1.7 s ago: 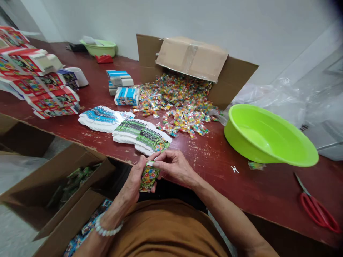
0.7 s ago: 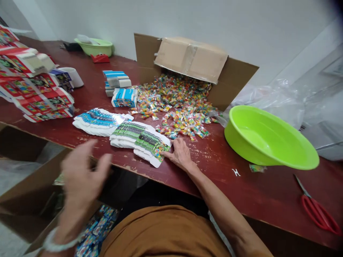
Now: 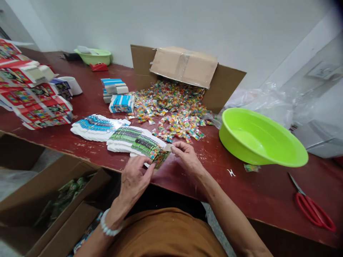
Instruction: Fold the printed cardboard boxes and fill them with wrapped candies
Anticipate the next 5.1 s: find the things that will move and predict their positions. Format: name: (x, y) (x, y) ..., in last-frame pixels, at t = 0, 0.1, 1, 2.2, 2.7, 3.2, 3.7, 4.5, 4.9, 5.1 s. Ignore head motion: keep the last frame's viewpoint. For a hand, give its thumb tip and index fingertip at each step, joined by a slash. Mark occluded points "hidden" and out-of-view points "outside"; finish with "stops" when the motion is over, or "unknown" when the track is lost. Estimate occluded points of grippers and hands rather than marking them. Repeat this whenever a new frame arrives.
green printed candy box: (160, 157) (160, 168) (159, 189) (159, 179) (156, 182) (155, 184) (142, 208) (152, 187) stops
clear packet of colorful candies: hidden hidden hidden hidden hidden hidden (191, 139) (158, 172) (154, 169) hidden
left hand: (155, 164)/(153, 164) (159, 170)/(158, 169) (170, 189)/(166, 193) (162, 170)/(156, 161) (153, 161)/(163, 175) (155, 162)/(162, 160) (143, 206)/(145, 193) (156, 188)/(159, 173) (151, 168)/(159, 170) (154, 170)/(161, 173)
right hand: (171, 147)/(170, 149) (169, 150)/(169, 152) (162, 184)/(160, 175) (161, 163)/(162, 158) (159, 164)/(160, 165) (159, 170)/(157, 171) (188, 142)/(190, 142) (156, 168)/(157, 163) (161, 165)/(159, 160) (154, 178)/(153, 163)

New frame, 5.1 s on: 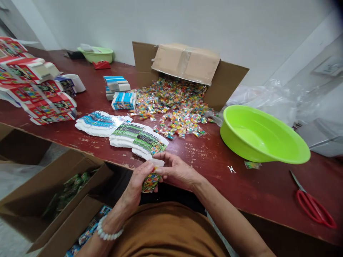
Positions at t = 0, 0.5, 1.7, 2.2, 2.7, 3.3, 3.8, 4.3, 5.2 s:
green printed candy box: (151, 180) (150, 177) (146, 179) (61, 183) hidden hidden hidden hidden hidden
green printed candy box: (152, 144) (152, 144) (152, 144) (152, 148) (156, 171) (151, 186) (144, 197) (149, 172) (149, 180)
left hand: (155, 163)/(161, 167) (154, 162)/(158, 161) (149, 160)/(155, 153) (111, 155)/(99, 141) (157, 168)/(165, 175) (166, 195)/(166, 189) (162, 205)/(162, 196) (159, 177)/(153, 162) (149, 166)/(144, 160)
right hand: (155, 171)/(154, 158) (159, 162)/(157, 155) (152, 171)/(149, 166) (160, 149)/(167, 143) (162, 154)/(165, 149) (160, 178)/(162, 178) (159, 203)/(147, 166) (155, 167)/(156, 165) (153, 163)/(156, 163)

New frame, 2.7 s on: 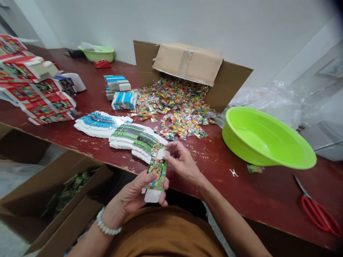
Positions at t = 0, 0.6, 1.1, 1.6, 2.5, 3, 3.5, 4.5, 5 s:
green printed candy box: (156, 176) (150, 192) (141, 206) (148, 177) (149, 185) (151, 182) (150, 186) (146, 181) (146, 187)
clear packet of colorful candies: hidden hidden hidden hidden hidden hidden hidden (161, 158) (151, 173)
left hand: (158, 173)/(166, 179) (167, 201)/(167, 194) (163, 213)/(163, 201) (160, 181)/(154, 165) (149, 170)/(145, 163) (147, 163)/(159, 176) (148, 165)/(157, 163) (149, 187)/(152, 176) (148, 168)/(157, 173)
right hand: (163, 157)/(166, 151) (161, 182)/(162, 182) (160, 210)/(148, 170) (155, 171)/(157, 168) (153, 166)/(157, 166) (152, 165)/(154, 166) (154, 170)/(152, 175) (167, 156)/(164, 155) (156, 164)/(159, 159)

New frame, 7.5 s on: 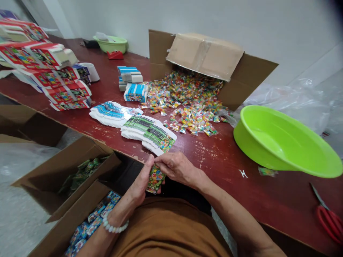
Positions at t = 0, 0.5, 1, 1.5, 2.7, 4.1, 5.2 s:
green printed candy box: (155, 179) (155, 178) (153, 180) (154, 177) (152, 176) (67, 153) hidden
green printed candy box: (161, 138) (161, 138) (161, 138) (161, 138) (161, 138) (157, 140) (168, 148)
left hand: (154, 155)/(164, 173) (155, 155)/(165, 170) (156, 156)/(162, 168) (153, 160)/(161, 157) (152, 162)/(160, 154) (77, 149)/(69, 148) (168, 155)/(167, 146)
right hand: (157, 164)/(153, 167) (159, 163)/(155, 164) (155, 169)/(152, 170) (155, 171)/(154, 167) (155, 171)/(152, 169) (154, 152)/(159, 132) (181, 141)/(182, 143)

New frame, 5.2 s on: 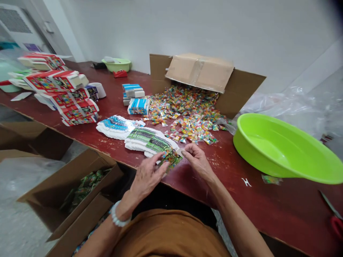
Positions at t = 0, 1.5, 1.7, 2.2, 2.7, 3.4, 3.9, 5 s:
green printed candy box: (169, 158) (164, 173) (168, 166) (170, 172) (171, 175) (171, 172) (169, 189) (167, 168)
clear packet of colorful candies: hidden hidden hidden hidden hidden hidden (210, 134) (170, 161)
left hand: (169, 165)/(168, 157) (179, 179)/(174, 183) (175, 173)/(171, 168) (171, 168)/(165, 162) (171, 162)/(171, 164) (170, 158)/(172, 159) (169, 179)/(165, 177) (171, 165)/(169, 159)
right hand: (181, 151)/(183, 153) (168, 171)/(170, 163) (172, 163)/(173, 165) (173, 159)/(172, 162) (173, 160)/(173, 162) (175, 160)/(173, 165) (205, 137)/(206, 130) (178, 153)/(179, 154)

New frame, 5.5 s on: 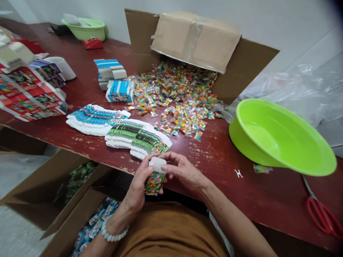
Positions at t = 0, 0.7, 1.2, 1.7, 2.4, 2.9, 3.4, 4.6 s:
green printed candy box: (155, 179) (152, 180) (142, 178) hidden hidden hidden hidden hidden
green printed candy box: (153, 144) (153, 144) (153, 144) (152, 147) (158, 174) (153, 174) (158, 166) (156, 172)
left hand: (157, 165)/(159, 155) (146, 155)/(163, 152) (139, 157)/(144, 149) (123, 156)/(114, 144) (165, 176)/(170, 182) (168, 176)/(166, 177) (163, 167)/(148, 151) (153, 156)/(165, 171)
right hand: (160, 167)/(157, 159) (153, 164)/(155, 167) (152, 170)/(152, 160) (162, 149)/(171, 144) (162, 171)/(163, 165) (162, 172)/(163, 159) (163, 158)/(165, 145) (159, 156)/(161, 157)

